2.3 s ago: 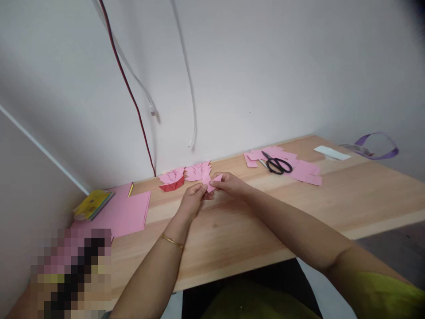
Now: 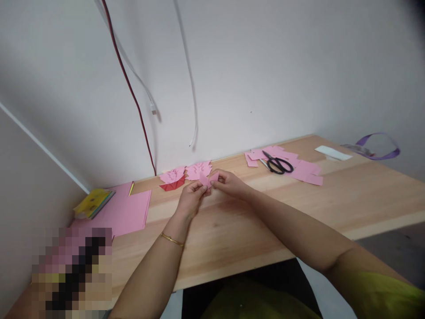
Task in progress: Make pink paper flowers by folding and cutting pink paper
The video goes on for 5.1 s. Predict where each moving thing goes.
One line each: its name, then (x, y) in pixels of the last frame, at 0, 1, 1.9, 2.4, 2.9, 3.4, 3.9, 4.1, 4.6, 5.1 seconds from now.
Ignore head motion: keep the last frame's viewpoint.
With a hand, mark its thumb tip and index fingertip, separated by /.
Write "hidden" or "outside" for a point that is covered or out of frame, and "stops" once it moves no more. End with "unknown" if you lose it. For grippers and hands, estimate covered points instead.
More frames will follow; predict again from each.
left hand: (209, 186)/(207, 188) (211, 188)/(210, 193) (202, 179)/(204, 188) (207, 186)/(205, 184) stops
right hand: (211, 183)/(211, 182) (212, 187)/(212, 190) (211, 184)/(213, 185) (211, 182)/(210, 174) (209, 184)/(209, 184) (209, 185)/(211, 186) (210, 186)/(210, 186) (209, 185)/(210, 186) (211, 179)/(216, 182) (210, 184)/(211, 184)

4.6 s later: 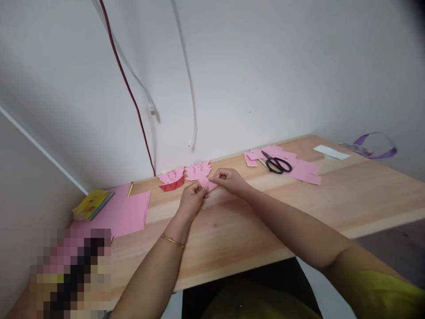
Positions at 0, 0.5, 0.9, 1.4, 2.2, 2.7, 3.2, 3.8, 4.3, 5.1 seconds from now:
left hand: (209, 187)/(205, 193) (208, 185)/(205, 192) (210, 186)/(209, 188) (204, 181)/(207, 189) (208, 185)/(205, 187) (205, 182)/(203, 183) (204, 183)/(203, 184) (208, 185)/(205, 187) (212, 188)/(210, 190) (208, 185)/(204, 190)
right hand: (210, 179)/(215, 182) (209, 184)/(210, 184) (212, 185)/(213, 187) (212, 184)/(214, 186) (210, 184)/(214, 189) (210, 181)/(214, 185) (209, 183)/(213, 186) (209, 185)/(209, 176) (207, 188)/(210, 188) (209, 184)/(209, 187)

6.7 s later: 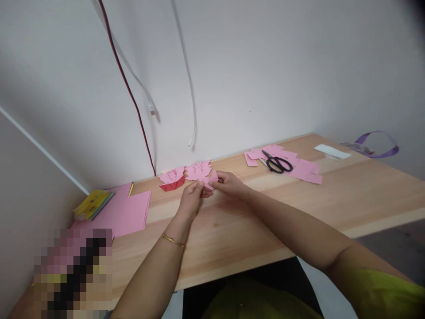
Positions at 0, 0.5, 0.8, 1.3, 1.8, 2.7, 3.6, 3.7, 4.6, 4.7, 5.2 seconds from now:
left hand: (206, 182)/(208, 188) (213, 189)/(211, 192) (213, 187)/(210, 191) (209, 185)/(205, 190) stops

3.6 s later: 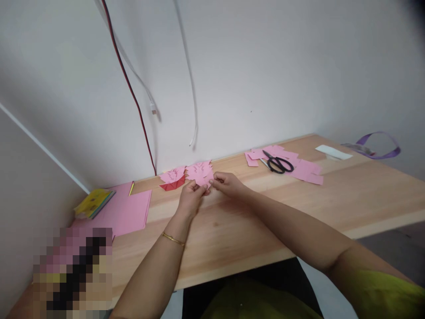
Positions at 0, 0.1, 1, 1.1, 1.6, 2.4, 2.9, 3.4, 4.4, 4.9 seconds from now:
left hand: (210, 185)/(207, 183) (209, 185)/(205, 184) (208, 186)/(202, 190) (208, 186)/(203, 190) (208, 186)/(206, 188) (214, 193)/(212, 192) (212, 195)/(210, 194) (212, 196)/(210, 195) (215, 189)/(208, 194) (214, 188)/(208, 193)
right hand: (211, 181)/(217, 187) (211, 180)/(216, 187) (212, 187)/(210, 185) (213, 186)/(210, 185) (214, 186)/(213, 186) (214, 193)/(212, 192) (214, 190)/(213, 191) (214, 191)/(213, 191) (214, 186)/(216, 184) (213, 187)/(214, 184)

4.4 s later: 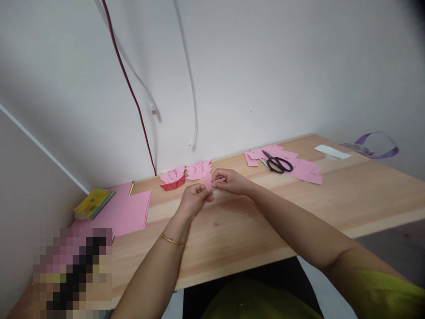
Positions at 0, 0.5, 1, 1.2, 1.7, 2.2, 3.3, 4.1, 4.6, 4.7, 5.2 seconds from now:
left hand: (215, 189)/(208, 194) (214, 188)/(208, 193) (212, 188)/(209, 192) (211, 187)/(208, 191) (209, 186)/(207, 189) (210, 186)/(208, 186) (207, 186)/(204, 188) (205, 182)/(204, 189) (210, 184)/(209, 190) stops
right hand: (214, 186)/(215, 184) (213, 186)/(213, 184) (212, 186)/(213, 189) (212, 184)/(215, 189) (211, 188)/(214, 189) (212, 183)/(211, 182) (210, 186)/(209, 185) (209, 186)/(206, 184) (210, 184)/(213, 188) stops

